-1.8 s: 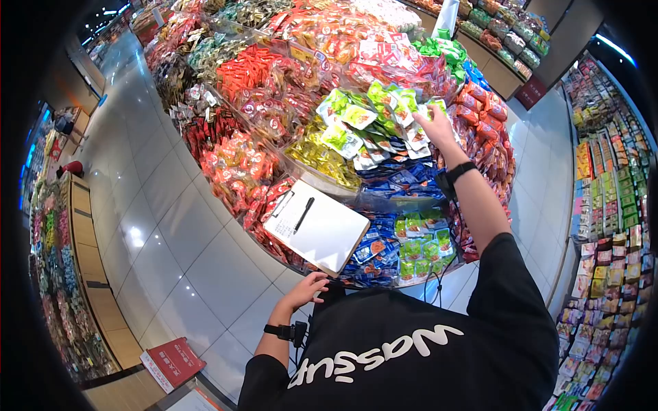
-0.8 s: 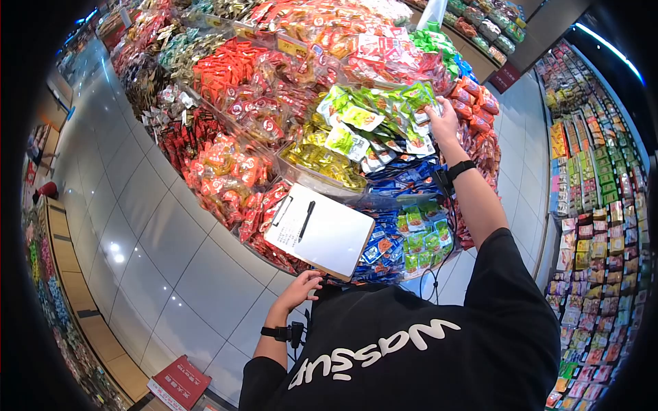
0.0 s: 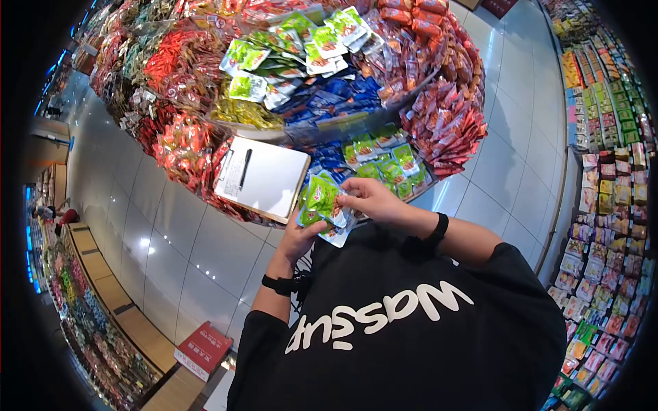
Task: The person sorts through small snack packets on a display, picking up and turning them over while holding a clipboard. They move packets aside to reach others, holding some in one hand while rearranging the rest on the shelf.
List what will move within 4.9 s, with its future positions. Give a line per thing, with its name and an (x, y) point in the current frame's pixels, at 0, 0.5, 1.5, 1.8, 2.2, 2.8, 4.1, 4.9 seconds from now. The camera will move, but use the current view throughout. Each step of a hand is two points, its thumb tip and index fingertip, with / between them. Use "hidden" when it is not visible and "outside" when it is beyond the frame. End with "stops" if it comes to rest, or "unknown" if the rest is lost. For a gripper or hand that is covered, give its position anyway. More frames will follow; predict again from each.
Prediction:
bunch of green snack packets: (323, 203) (369, 225) (303, 217) (303, 211) (313, 201) (309, 210) (309, 207) (312, 214)
green snack packet: hidden (378, 188) (356, 155) stops
green snack packet: hidden hidden hidden hidden (319, 183) (388, 135) hidden hidden
left hand: (325, 226)/(324, 192) (370, 231)/(356, 208) (303, 225)/(296, 204) (303, 215)/(297, 195) (311, 204)/(307, 186) (308, 210)/(302, 192) (309, 204)/(309, 191) (311, 212)/(310, 199)
right hand: (340, 200)/(337, 198) (398, 185)/(397, 187) (363, 156)/(367, 161) (359, 151)/(366, 154) (332, 186)/(333, 188) (385, 138)/(389, 139) (402, 168)/(400, 171) (373, 170)/(375, 151)

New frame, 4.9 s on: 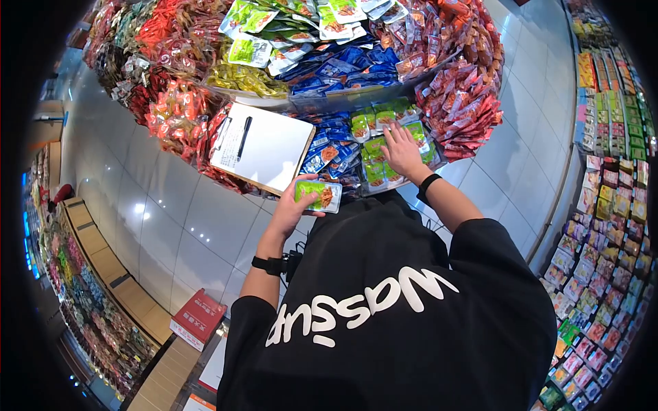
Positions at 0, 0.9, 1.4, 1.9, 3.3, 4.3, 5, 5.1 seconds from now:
bunch of green snack packets: (318, 195) (364, 183) (423, 138) (417, 136) stops
bunch of green snack packets: hidden hidden hidden hidden (332, 6) (335, 4) (363, 64) (360, 96)
left hand: (317, 193)/(316, 177) (354, 185)/(358, 169) (387, 196)/(387, 188) (395, 207)/(392, 202) (260, 205)/(267, 194) (264, 204)/(270, 194) (327, 186)/(317, 148) (364, 181)/(344, 128)
right hand: (383, 147)/(387, 127) (384, 180)/(386, 185) (432, 147)/(428, 150) (429, 152)/(426, 150) (327, 33)/(333, 4) (340, 16)/outside (382, 79)/(373, 61) (379, 125)/(376, 92)

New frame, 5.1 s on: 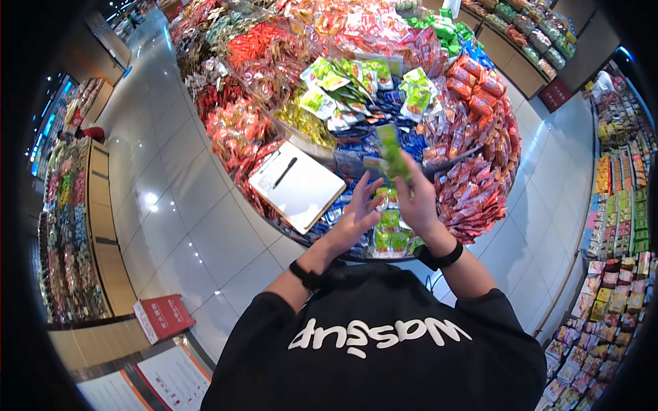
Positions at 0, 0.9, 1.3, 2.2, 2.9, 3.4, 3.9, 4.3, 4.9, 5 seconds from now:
bunch of green snack packets: (391, 154) (387, 256) (364, 245) (365, 242) (351, 246) (351, 252) (337, 251) (341, 252) (350, 248) (353, 247)
green snack packet: hidden (411, 238) (435, 237) (439, 230) hidden hidden hidden hidden hidden hidden
green snack packet: hidden hidden hidden hidden hidden (364, 254) (387, 233) stops
left hand: (378, 209)/(374, 175) (393, 257)/(393, 251) (368, 246)/(367, 239) (369, 242)/(371, 234) (353, 243)/(358, 231) (356, 250)/(361, 238) (343, 247)/(348, 242) (347, 246)/(349, 242) (350, 244)/(356, 240) (355, 245)/(360, 239)
right hand: (398, 178)/(402, 153) (418, 250)/(415, 238) (427, 253)/(435, 239) (423, 236)/(429, 222) (415, 233)/(413, 229) (375, 238)/(372, 232) (393, 227)/(393, 225) (388, 234)/(388, 230) (381, 233)/(382, 225) (372, 237)/(371, 230)

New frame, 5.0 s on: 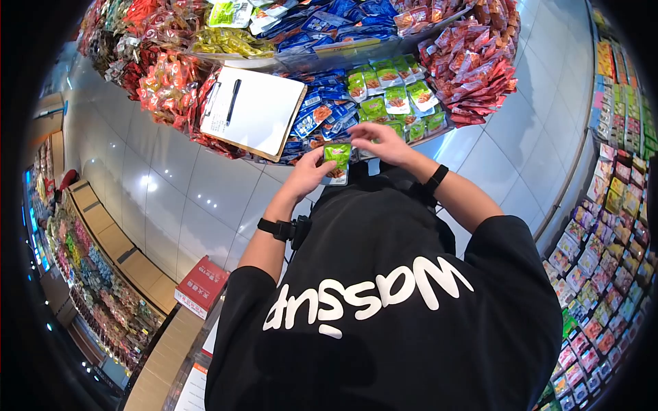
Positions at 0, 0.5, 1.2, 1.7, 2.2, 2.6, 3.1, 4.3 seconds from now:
bunch of green snack packets: (336, 163) (388, 138) (385, 136) (385, 135) (392, 128) hidden hidden hidden
bunch of green snack packets: hidden hidden hidden hidden hidden outside outside (335, 38)
left hand: (336, 163)/(341, 152) (337, 162)/(338, 149) (329, 165)/(332, 154) (326, 166)/(328, 156) (323, 163)/(326, 154) (324, 160)/(326, 150) (311, 163)/(314, 151) (325, 125)/(317, 81)
right hand: (355, 146)/(352, 137) (394, 134)/(394, 130) (391, 133)/(389, 129) (388, 127)/(387, 123) (387, 162)/(379, 152) (386, 107)/(378, 96) outside (357, 53)/(365, 24)

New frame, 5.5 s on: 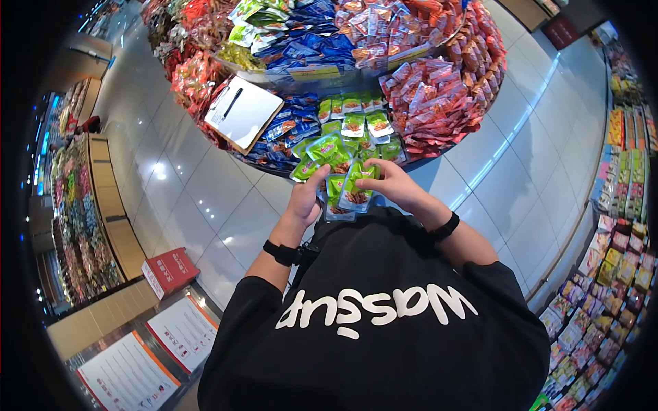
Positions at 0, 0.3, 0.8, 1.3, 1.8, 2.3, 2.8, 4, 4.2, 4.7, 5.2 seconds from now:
bunch of green snack packets: (331, 173) (306, 174) (249, 137) (229, 137) (245, 140) (275, 155) (295, 154) (298, 176) (301, 169) (268, 167) (234, 150)
green snack packet: (358, 185) (342, 183) (329, 130) (341, 124) (362, 125) (367, 132) hidden hidden hidden hidden hidden
green snack packet: (331, 153) (313, 154) (259, 128) (239, 129) (255, 132) (285, 145) (308, 146) hidden hidden hidden hidden
green snack packet: hidden hidden hidden hidden hidden hidden hidden (300, 156) (306, 149) (313, 119) (350, 102)
green snack packet: hidden hidden hidden hidden hidden hidden hidden hidden hidden (259, 148) (229, 134)
left hand: (327, 167)/(331, 155) (303, 174)/(301, 164) (252, 140)/(253, 133) (232, 141)/(234, 133) (249, 144)/(249, 138) (279, 158)/(276, 148) (301, 159)/(296, 147) (311, 177)/(309, 162) (314, 174)/(312, 160) (279, 167)/(280, 156) (244, 150)/(248, 141)
right hand: (358, 185)/(361, 174) (341, 181)/(342, 170) (330, 126)/(335, 118) (343, 120)/(346, 107) (372, 118)/(369, 114) (373, 121)/(367, 118) (335, 121)/(334, 119) (312, 141)/(311, 141) (308, 143)/(307, 139) (321, 107)/(319, 106) (349, 94)/(356, 90)

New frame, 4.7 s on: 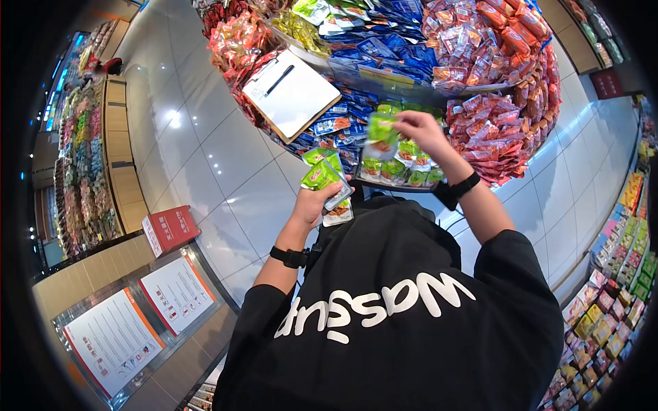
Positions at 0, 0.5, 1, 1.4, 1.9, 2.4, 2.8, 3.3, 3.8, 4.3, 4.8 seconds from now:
bunch of green snack packets: (327, 182) (289, 150) (326, 150) (332, 183) (344, 196) (347, 219) (338, 226) (322, 222) (279, 193) (300, 177) (425, 163)
green snack packet: (381, 136) (414, 117) hidden hidden hidden hidden hidden hidden hidden hidden hidden
green snack packet: (320, 157) (283, 128) (336, 124) (427, 120) (432, 118) (432, 118) (432, 118) (432, 118) hidden hidden hidden
green snack packet: hidden hidden hidden (329, 173) (347, 190) (409, 155) (423, 143) (425, 142) (413, 142) (423, 148) hidden
left hand: (339, 184)/(340, 169) (299, 153)/(304, 141) (338, 158)/(343, 143) (344, 184)/(347, 174) (355, 193)/(358, 184) (352, 201)/(351, 194) (339, 208)/(338, 201) (322, 204)/(323, 198) (283, 176)/(287, 169) (302, 162)/(307, 153) (352, 177)/(356, 161)
right hand: (394, 125)/(391, 122) (415, 108)/(421, 106) (351, 133)/(352, 135) (435, 119)/(435, 120) (379, 161)/(376, 155) (417, 150)/(417, 153) (429, 140)/(426, 144) (431, 138)/(430, 142) (417, 146)/(429, 140) (360, 169)/(362, 168) (433, 169)/(428, 172)

